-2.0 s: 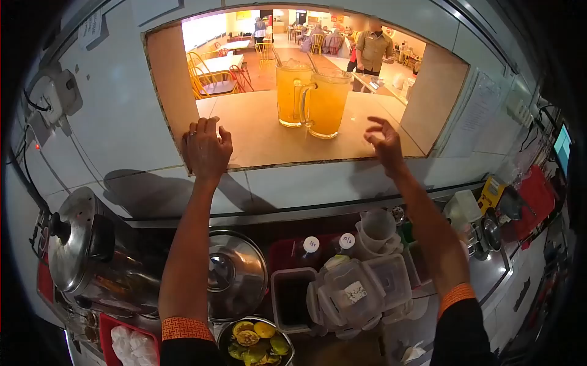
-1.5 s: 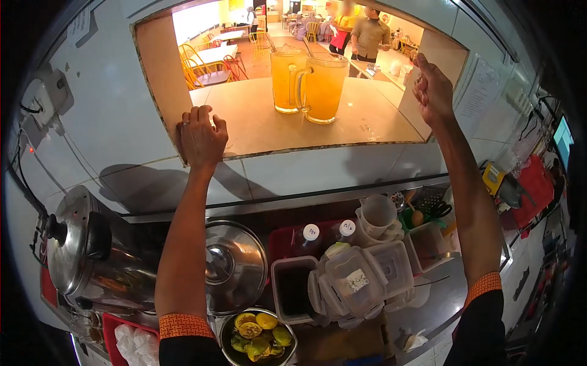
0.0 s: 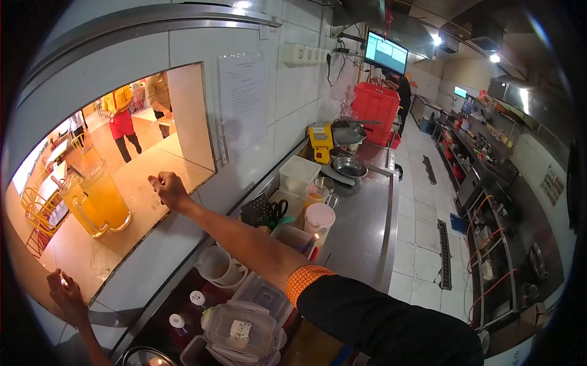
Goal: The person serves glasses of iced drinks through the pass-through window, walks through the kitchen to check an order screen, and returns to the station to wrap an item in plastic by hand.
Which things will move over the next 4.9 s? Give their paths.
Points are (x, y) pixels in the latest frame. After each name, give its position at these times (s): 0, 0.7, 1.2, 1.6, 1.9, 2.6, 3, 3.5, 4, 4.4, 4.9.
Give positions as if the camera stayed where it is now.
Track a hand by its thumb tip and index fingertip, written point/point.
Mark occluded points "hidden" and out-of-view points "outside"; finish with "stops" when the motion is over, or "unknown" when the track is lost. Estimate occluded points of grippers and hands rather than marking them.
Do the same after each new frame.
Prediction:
glass mug of iced orange drink: (83, 207) (83, 207) (83, 207) (83, 207) (83, 207) (82, 208) (68, 219) stops
glass mug of iced orange drink: (106, 198) (106, 198) (106, 198) (106, 198) (106, 198) (106, 198) (106, 198) (110, 189) (134, 162) (129, 166) (129, 166)
left hand: (60, 273)/(57, 269) (61, 276)/(55, 269) (63, 278)/(57, 270) (63, 276)/(58, 272) (78, 233)/(64, 220) (95, 218)/(81, 208) (79, 223)/(62, 223) (80, 224)/(63, 224) (80, 224)/(63, 223) (72, 223)/(54, 224) (93, 248)/(94, 259)
right hand: (149, 174)/(159, 188) (150, 178)/(158, 189) (150, 179)/(159, 189) (149, 180)/(160, 190) (148, 185)/(160, 193) (147, 185)/(159, 194) (143, 190)/(152, 194) (114, 217)/(119, 179) (137, 194)/(138, 163) (141, 202)/(149, 202) (143, 204)/(148, 204)

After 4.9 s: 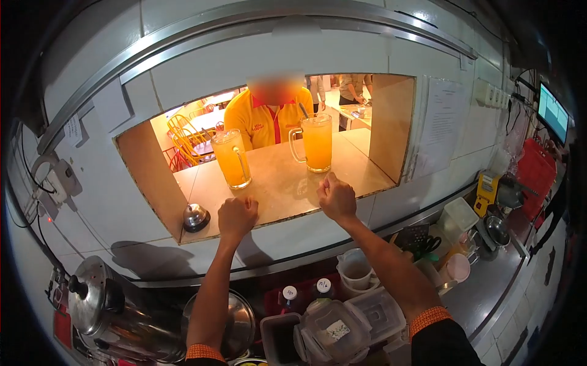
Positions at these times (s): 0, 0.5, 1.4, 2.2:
left hand: (251, 197)/(245, 205) (262, 203)/(253, 185) (258, 200)/(248, 197) (252, 200)/(247, 201)
right hand: (322, 184)/(327, 186) (320, 184)/(326, 186) (311, 163)/(321, 164) (293, 199)/(312, 168)

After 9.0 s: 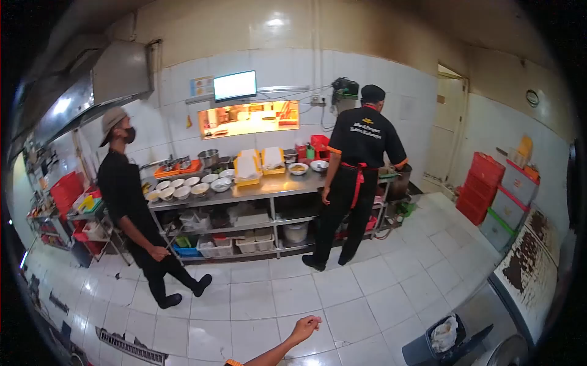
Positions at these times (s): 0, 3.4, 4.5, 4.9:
left hand: (317, 319)/(320, 321) (89, 253)/(93, 260) (62, 277)/(64, 279) (59, 259)/(61, 260)

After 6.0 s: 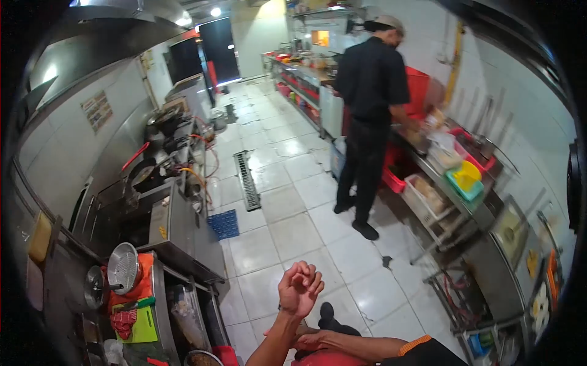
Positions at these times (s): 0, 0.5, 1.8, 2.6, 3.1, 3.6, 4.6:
small white plastic-wrapped bundle: hidden hidden hidden (296, 67) (296, 67) (296, 67) (294, 52)
left hand: (293, 262)/(304, 274) (249, 149)/(255, 151) (247, 67)/(249, 67) (254, 62)/(255, 63) (265, 68)/(265, 68) (278, 61)/(278, 61) (293, 54)/(296, 54)
right hand: (297, 348)/(284, 348) (255, 216)/(244, 220) (236, 85)/(234, 87) (260, 74)/(261, 75) (298, 65)/(298, 65) (297, 67)/(298, 67) (295, 52)/(295, 52)

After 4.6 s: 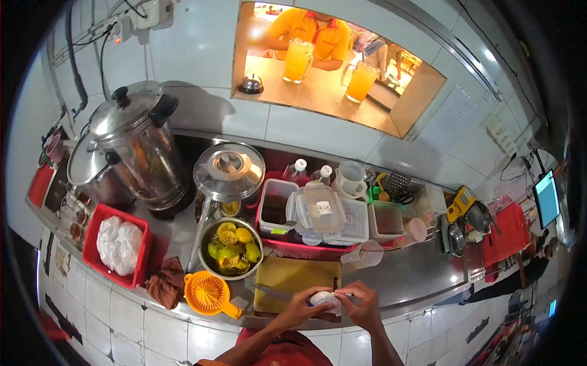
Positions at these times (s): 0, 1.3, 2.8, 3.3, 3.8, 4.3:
small white plastic-wrapped bundle: (326, 301) (362, 270) (348, 264) (347, 263) (344, 244) (349, 247)
left hand: (330, 305)/(331, 291) (369, 278)/(381, 267) (352, 271)/(359, 261) (351, 264)/(357, 256) (345, 248)/(350, 246) (347, 255)/(353, 248)
right hand: (338, 296)/(340, 292) (320, 291)/(301, 286) (412, 329)/(413, 333) (432, 314)/(425, 319) (351, 258)/(361, 245) (362, 252)/(368, 243)

